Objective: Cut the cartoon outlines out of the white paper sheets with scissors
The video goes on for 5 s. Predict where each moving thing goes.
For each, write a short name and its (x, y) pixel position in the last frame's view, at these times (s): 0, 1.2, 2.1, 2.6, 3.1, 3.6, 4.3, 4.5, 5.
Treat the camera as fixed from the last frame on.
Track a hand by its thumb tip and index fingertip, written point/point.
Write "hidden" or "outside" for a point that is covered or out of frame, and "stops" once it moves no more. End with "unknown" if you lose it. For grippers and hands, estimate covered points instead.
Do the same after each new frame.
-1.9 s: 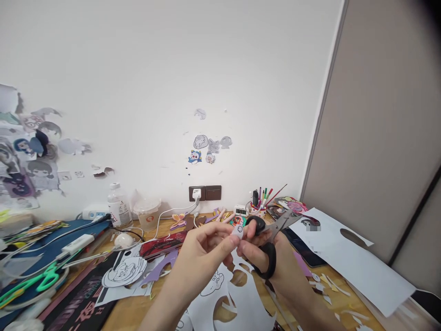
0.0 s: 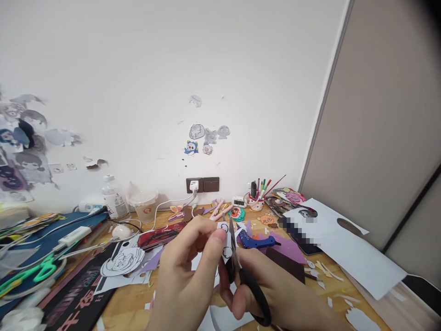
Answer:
small white paper piece with cartoon outlines: (225, 239) (223, 239) (220, 235) (215, 235) (213, 234) (209, 237) (212, 238) stops
left hand: (222, 229)/(225, 248) (213, 232)/(218, 253) (209, 228)/(216, 246) (205, 226)/(211, 242) (207, 230)/(207, 242) (216, 231)/(224, 252) (222, 233)/(226, 257) (228, 224)/(227, 245) (216, 235)/(224, 263)
right hand: (221, 318)/(230, 291) (217, 320)/(235, 295) (221, 324)/(233, 307) (217, 329)/(229, 314) (217, 330)/(227, 314) outside/(231, 305) outside/(230, 300) outside/(230, 301) outside/(233, 299)

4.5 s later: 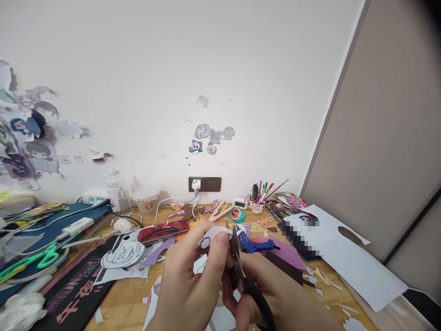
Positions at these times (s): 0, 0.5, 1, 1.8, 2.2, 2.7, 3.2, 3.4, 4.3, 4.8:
black-handled scissors: (240, 273) (240, 274) (242, 275) (237, 287) (235, 291) (236, 290) (237, 290) (238, 283) (243, 280) (243, 280)
small white paper piece with cartoon outlines: (214, 235) (213, 238) (213, 234) (215, 241) (212, 246) (216, 249) (216, 248) (216, 234) (224, 232) (225, 231)
left hand: (232, 223)/(230, 244) (220, 234)/(226, 261) (219, 234)/(225, 263) (204, 227)/(198, 264) (201, 224)/(199, 255) (203, 229)/(205, 258) (204, 231)/(206, 259) (210, 234)/(213, 253) (219, 245)/(222, 269) (219, 242)/(225, 261)
right hand: outside/(230, 300) (215, 330)/(233, 298) outside/(236, 313) outside/(242, 318) outside/(245, 324) outside/(238, 330) outside/(238, 326) outside/(240, 319) outside/(242, 309) outside/(244, 312)

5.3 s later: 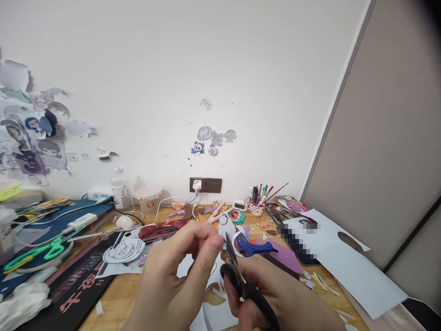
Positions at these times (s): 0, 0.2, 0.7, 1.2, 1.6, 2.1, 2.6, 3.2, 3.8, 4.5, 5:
black-handled scissors: (238, 276) (238, 276) (238, 276) (237, 273) (235, 272) (235, 271) (235, 271) (235, 270) (235, 274) (235, 266) (231, 269)
left hand: (215, 237)/(220, 251) (216, 236)/(220, 250) (215, 238)/(220, 251) (214, 244)/(222, 250) (216, 243)/(221, 252) (217, 238)/(221, 245) (218, 243)/(222, 255) (218, 245)/(223, 254) (214, 241)/(216, 259) (217, 235)/(221, 240) (217, 233)/(218, 248)
right hand: outside/(240, 312) outside/(238, 313) outside/(241, 309) outside/(239, 307) outside/(232, 306) outside/(231, 307) (212, 327)/(233, 302) (210, 325)/(231, 300) (212, 330)/(231, 310) (210, 305)/(230, 296) (208, 316)/(228, 297)

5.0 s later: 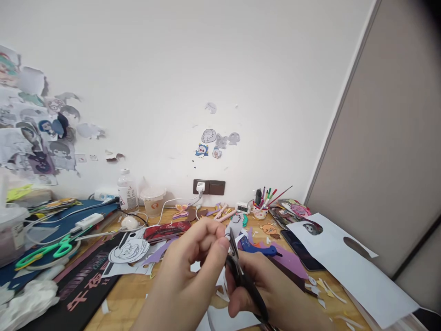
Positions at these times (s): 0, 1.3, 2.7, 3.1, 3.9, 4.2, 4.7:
small white paper piece with cartoon outlines: (234, 227) (233, 234) (229, 242) (230, 242) (230, 243) (230, 237) (231, 238)
left hand: (225, 234)/(226, 249) (229, 241)/(229, 254) (219, 233)/(227, 246) (224, 237)/(231, 250) (221, 236)/(231, 244) (225, 235)/(235, 246) (225, 234)/(232, 250)
right hand: (217, 316)/(235, 298) (221, 305)/(234, 289) (224, 307)/(236, 296) (221, 313)/(237, 296) (226, 319)/(239, 297) (225, 318)/(234, 294) (224, 323)/(243, 300)

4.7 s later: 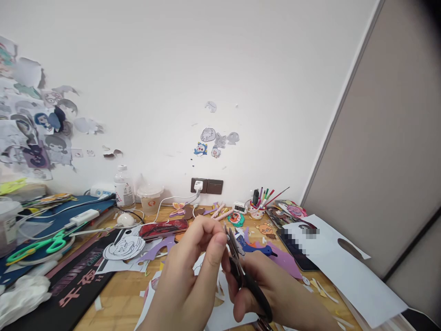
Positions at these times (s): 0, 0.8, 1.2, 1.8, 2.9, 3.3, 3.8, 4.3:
black-handled scissors: (240, 268) (238, 272) (237, 274) (238, 267) (250, 247) outside outside (267, 240)
small white paper piece with cartoon outlines: (227, 236) (223, 236) (221, 238) (224, 238) (196, 200) (194, 208) (214, 222) (217, 231)
left hand: (221, 232)/(227, 248) (219, 231)/(222, 251) (215, 233)/(217, 254) (217, 228)/(219, 247) (198, 205)/(200, 208) (197, 207)/(189, 210) (216, 228)/(219, 219) (225, 230)/(221, 244)
right hand: (218, 319)/(237, 297) (221, 325)/(239, 299) (223, 330)/(243, 308) (223, 308)/(238, 300) (225, 261)/(233, 253) outside outside (231, 234)/(246, 231)

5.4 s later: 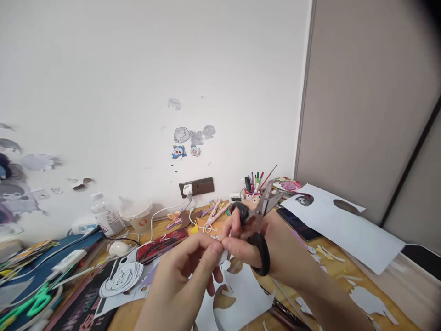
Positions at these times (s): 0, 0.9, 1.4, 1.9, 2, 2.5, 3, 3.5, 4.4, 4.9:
black-handled scissors: (256, 225) (248, 225) (245, 242) (221, 269) (224, 272) (226, 268) (229, 268) (231, 267) (231, 242) (224, 246)
small white paper piece with cartoon outlines: (223, 252) (214, 241) (214, 243) (191, 220) (191, 221) (194, 222) (193, 221) (195, 219) (206, 219) (210, 222)
left hand: (225, 239)/(225, 263) (207, 237)/(209, 249) (206, 244)/(208, 257) (179, 228)/(183, 234) (179, 229)/(185, 235) (183, 230)/(189, 236) (185, 227)/(190, 231) (186, 232)/(192, 231) (190, 231)/(197, 236) (207, 233)/(208, 225)
right hand: (224, 243)/(235, 235) (221, 251)/(230, 236) (221, 249)/(225, 238) (208, 314)/(218, 297) (209, 319)/(218, 301) (212, 317)/(226, 296) (212, 321)/(229, 298) (218, 313)/(232, 300) (207, 270)/(220, 260) (201, 285)/(218, 274)

